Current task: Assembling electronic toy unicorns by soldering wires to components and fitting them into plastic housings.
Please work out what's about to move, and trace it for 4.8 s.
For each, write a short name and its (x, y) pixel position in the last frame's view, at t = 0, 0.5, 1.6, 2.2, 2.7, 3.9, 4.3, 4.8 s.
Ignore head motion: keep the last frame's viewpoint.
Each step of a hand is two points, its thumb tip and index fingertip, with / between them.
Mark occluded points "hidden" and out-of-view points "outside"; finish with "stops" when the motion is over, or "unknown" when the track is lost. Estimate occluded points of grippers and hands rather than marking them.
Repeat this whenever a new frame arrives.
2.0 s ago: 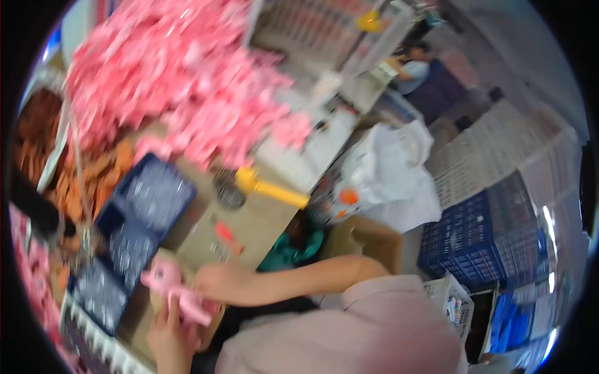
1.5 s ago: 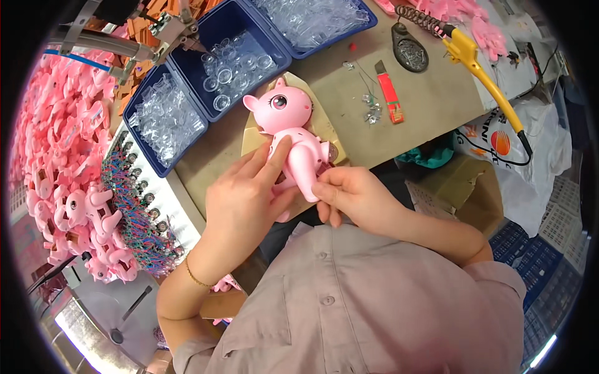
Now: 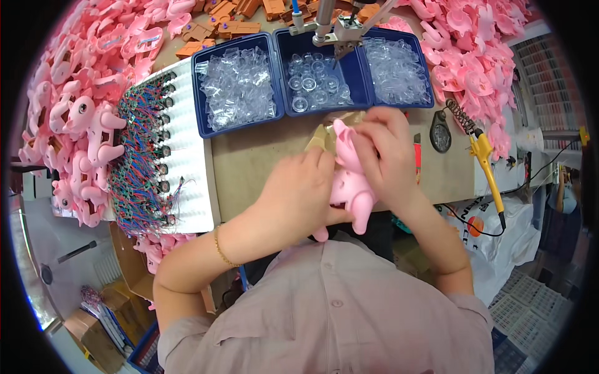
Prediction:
assembled pink toy unicorn: (350, 178) (357, 197) (355, 192) (378, 168) (352, 218) (337, 201) (331, 200) (341, 228)
left hand: (347, 209)/(331, 168) (334, 213)/(334, 172) (344, 261)/(301, 165) (339, 234)/(333, 160) (340, 253)/(342, 189) (316, 174)/(342, 194) (286, 168)/(338, 177) (330, 249)/(336, 210)
right hand: (357, 136)/(359, 131) (472, 177)/(369, 156) (459, 154)/(408, 97) (394, 176)/(386, 88) (397, 206)/(342, 203) (367, 164)/(331, 192) (356, 233)/(330, 186) (392, 246)/(330, 222)

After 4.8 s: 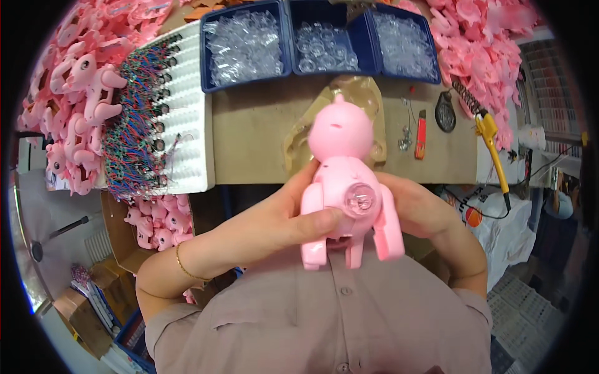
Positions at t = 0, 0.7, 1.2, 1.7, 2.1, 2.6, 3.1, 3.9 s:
assembled pink toy unicorn: (346, 182) (315, 168) (146, 255) (159, 222) (145, 194) (133, 204) hidden hidden
left hand: (336, 198)/(340, 169) (255, 180)/(326, 150) (155, 268)/(155, 252) (170, 222)/(167, 219) (139, 196)/(145, 191) (140, 190)/(128, 195) (143, 204)/(131, 204) (205, 43)/(215, 32)
right hand: (405, 199)/(333, 181) (373, 182)/(319, 146) (289, 184)/(276, 180) (308, 179)/(298, 178) (309, 173)/(298, 170) (285, 175)/(277, 173) (331, 133)/(329, 128) outside

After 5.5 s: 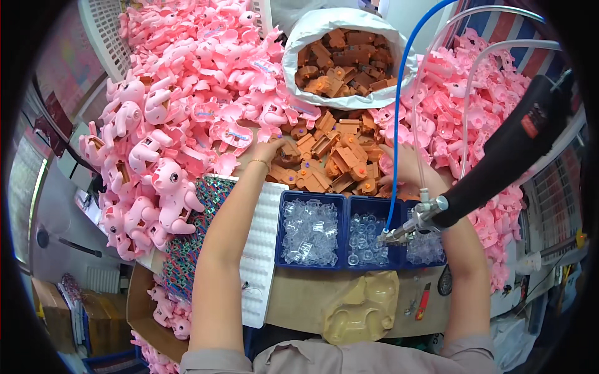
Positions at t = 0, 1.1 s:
brown plastic gearbox: (286, 151) (331, 310)
left hand: (280, 143)/(275, 145) (326, 323)/(323, 298)
right hand: (381, 173)/(382, 144) (349, 337)/(357, 308)

